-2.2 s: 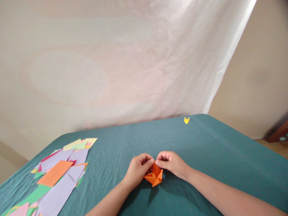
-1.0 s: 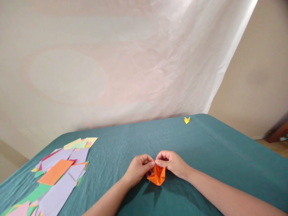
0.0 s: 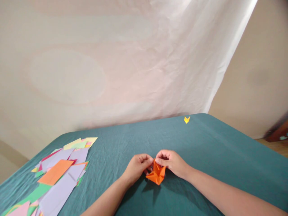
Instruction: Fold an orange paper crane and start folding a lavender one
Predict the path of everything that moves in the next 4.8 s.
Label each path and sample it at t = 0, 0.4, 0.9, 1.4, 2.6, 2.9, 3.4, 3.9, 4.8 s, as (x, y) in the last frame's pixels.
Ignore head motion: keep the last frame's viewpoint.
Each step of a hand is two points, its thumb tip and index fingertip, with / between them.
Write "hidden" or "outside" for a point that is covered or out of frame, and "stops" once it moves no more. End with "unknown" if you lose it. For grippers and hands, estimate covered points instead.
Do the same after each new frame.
left hand: (155, 159)/(154, 165) (155, 159)/(155, 165) (156, 160)/(155, 164) (157, 163)/(155, 168) (156, 166)/(155, 169) (156, 167)/(155, 171) (156, 167)/(155, 171) (155, 169)/(155, 173) (155, 171)/(154, 174)
right hand: (156, 160)/(157, 163) (155, 161)/(158, 163) (156, 160)/(157, 162) (156, 161)/(158, 164) (156, 160)/(157, 163) (156, 164)/(158, 167) (157, 164)/(158, 166) (156, 166)/(157, 168) (157, 166)/(157, 168)

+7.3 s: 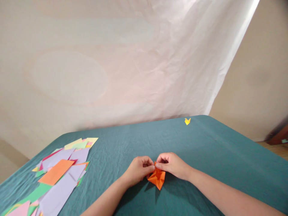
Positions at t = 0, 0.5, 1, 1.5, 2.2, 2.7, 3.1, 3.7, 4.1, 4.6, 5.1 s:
orange paper crane: (158, 177) (158, 178) (159, 169) (160, 171) (159, 170) (158, 172) (154, 164) (154, 159) (155, 162) (154, 161) (155, 165)
left hand: (155, 168)/(154, 170) (155, 171)/(155, 172) (154, 171)/(156, 166) (157, 166)/(155, 167) (155, 163)/(155, 165) (154, 164)/(157, 168) (151, 161)/(152, 164) (153, 160)/(153, 161) (155, 161)/(156, 163) (153, 159)/(153, 162) (153, 157)/(151, 161)
right hand: (156, 165)/(158, 168) (156, 167)/(158, 169) (157, 158)/(160, 161) (157, 161)/(159, 163) (157, 160)/(157, 163) (158, 161)/(159, 164) (158, 161)/(157, 163) (157, 160)/(157, 159) (157, 160)/(158, 161) (159, 157)/(158, 160) (158, 159)/(157, 158)

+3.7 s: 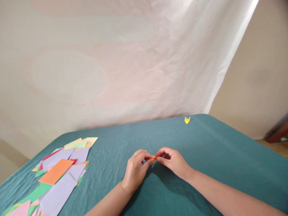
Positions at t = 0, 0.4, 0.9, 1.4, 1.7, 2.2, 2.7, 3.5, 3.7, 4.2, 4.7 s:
orange paper crane: (154, 158) (155, 161) (154, 160) (155, 164) (154, 162) (156, 156) (153, 155) (155, 158) (155, 158) (155, 158) (158, 166)
left hand: (152, 159)/(153, 160) (154, 160)/(155, 162) (153, 158)/(153, 161) (152, 156)/(151, 160) (153, 156)/(152, 156) (152, 160)/(153, 157) (151, 158)/(151, 159) (155, 159)/(156, 160) (156, 159)/(157, 161) (156, 161)/(156, 164) (158, 166)/(157, 172)
right hand: (157, 159)/(157, 158) (157, 159)/(157, 160) (159, 156)/(158, 159) (158, 158)/(156, 157) (157, 160)/(156, 161) (159, 155)/(163, 155) (159, 158)/(158, 157) (156, 159)/(159, 161) (156, 159)/(158, 159) (156, 160)/(158, 162) (156, 161)/(158, 162)

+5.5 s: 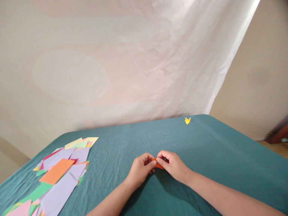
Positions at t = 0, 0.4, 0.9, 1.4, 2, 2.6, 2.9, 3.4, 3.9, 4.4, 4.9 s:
orange paper crane: (158, 164) (153, 158) (155, 164) (155, 161) stops
left hand: (157, 162)/(156, 164) (154, 157)/(152, 160) (155, 159)/(155, 159) (155, 160)/(156, 156) (154, 156)/(155, 158) (153, 156)/(154, 159) (155, 160)/(155, 157) (155, 161)/(156, 164) (156, 161)/(155, 164) (156, 160)/(154, 164) (154, 159)/(153, 163)
right hand: (157, 159)/(158, 164) (156, 161)/(159, 167) (158, 159)/(155, 161) (158, 159)/(155, 157) (157, 161)/(155, 157) (157, 160)/(156, 159) (157, 159)/(156, 154) (156, 161)/(158, 162) stops

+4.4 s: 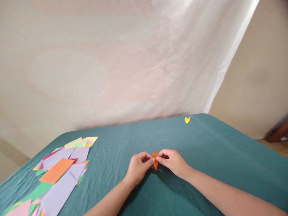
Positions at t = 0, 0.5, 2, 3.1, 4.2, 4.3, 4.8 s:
left hand: (155, 159)/(154, 163) (154, 157)/(153, 162) (152, 158)/(154, 153) (154, 156)/(153, 155) (154, 159)/(155, 159) stops
right hand: (156, 159)/(157, 162) (157, 158)/(158, 161) (159, 157)/(155, 154) (158, 157)/(155, 155) (157, 157)/(156, 158) stops

